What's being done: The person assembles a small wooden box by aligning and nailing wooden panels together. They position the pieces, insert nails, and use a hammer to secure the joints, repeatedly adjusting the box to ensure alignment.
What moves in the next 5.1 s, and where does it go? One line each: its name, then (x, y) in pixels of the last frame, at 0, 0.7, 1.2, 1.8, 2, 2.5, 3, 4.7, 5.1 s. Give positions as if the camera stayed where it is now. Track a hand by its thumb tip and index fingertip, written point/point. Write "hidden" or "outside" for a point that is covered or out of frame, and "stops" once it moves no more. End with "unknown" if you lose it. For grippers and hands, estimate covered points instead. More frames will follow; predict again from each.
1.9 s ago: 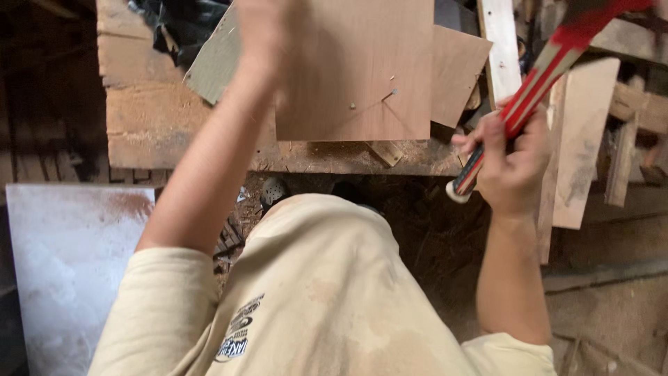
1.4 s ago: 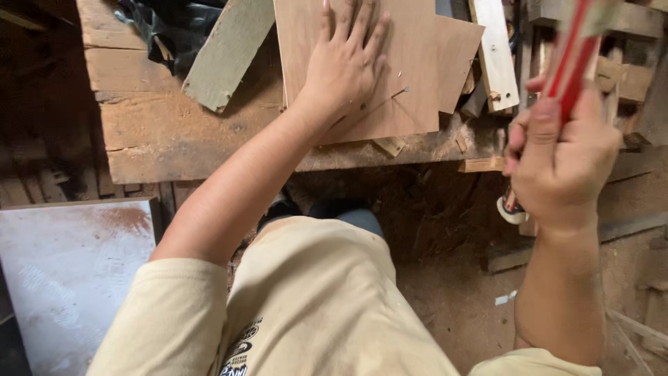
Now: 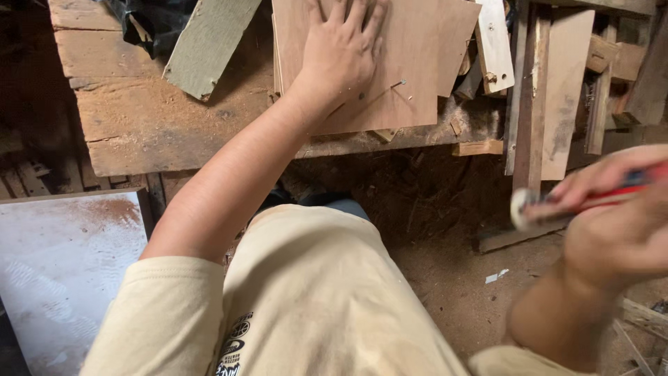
red claw hammer: (631, 184) (541, 153) (612, 195) (560, 154) (441, 150) (422, 156) (492, 92) (451, 99) (451, 99)
partly built plywood box: (360, 54) (360, 54) (360, 54) (360, 54) (360, 54) (360, 54) (360, 54) outside outside
left hand: (378, 38)/outside (377, 39)/(382, 0) (379, 39)/outside (377, 43)/(385, 1) (374, 46)/(388, 2) (374, 43)/(382, 3) (285, 39)/(269, 31) outside (282, 99)/(268, 98)
right hand: (609, 172)/(591, 153) (441, 162)/(448, 146) (575, 189)/(590, 157) (491, 172)/(486, 157) (441, 170)/(437, 171) (426, 179)/(428, 174) (473, 119)/(493, 107) outside outside

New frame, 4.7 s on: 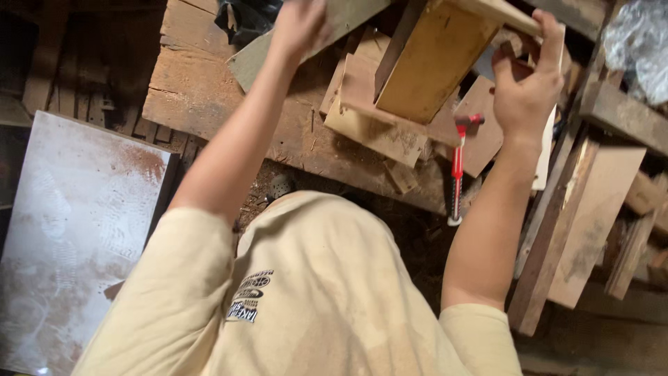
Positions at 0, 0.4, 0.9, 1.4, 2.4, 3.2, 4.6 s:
red claw hammer: (459, 162) (459, 162) (459, 162) (459, 162) (457, 171) (473, 162) (463, 145)
partly built plywood box: (438, 61) (435, 57) (428, 74) (420, 87) stops
long steel nail: hidden hidden hidden (416, 73) (417, 74) (409, 91) (403, 91)
left hand: outside/(324, 17) (321, 118)/(310, 114) (299, 106)/(300, 105) (407, 79)/(418, 64) (413, 82)/(417, 74) (412, 91)/(412, 85) (408, 93)/(406, 87)
right hand: (503, 60)/(534, 24) (483, 66)/(544, 22) (437, 165)/(478, 147) (426, 202)/(466, 174) (450, 189)/(461, 177) (462, 195)/(472, 175) (459, 184)/(467, 177)

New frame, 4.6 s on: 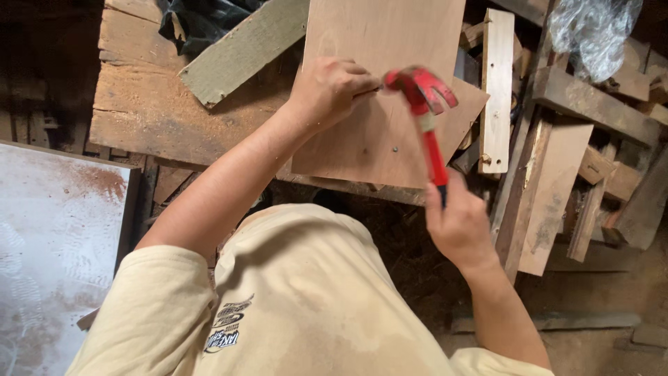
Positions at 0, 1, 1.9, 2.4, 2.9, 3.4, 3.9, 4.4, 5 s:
red claw hammer: (431, 144) (427, 147) (580, 237) (453, 150) (427, 152) (572, 245) (487, 153) (407, 158) (432, 171)
left hand: (372, 92)/(371, 86) (376, 137)/(372, 44) (375, 142)/(372, 48) (375, 145)/(375, 51) (373, 148)/(372, 51) (371, 150)/(373, 55) (374, 152)/(374, 55) (375, 154)/(375, 58) (375, 155)/(366, 56)
right hand: (430, 185)/(437, 177) (420, 188)/(428, 175) (522, 248)/(519, 213) (434, 194)/(438, 190) (414, 191)/(423, 187) (450, 219)/(460, 197) (455, 192)/(452, 188) (403, 192)/(415, 196) (426, 202)/(433, 200)

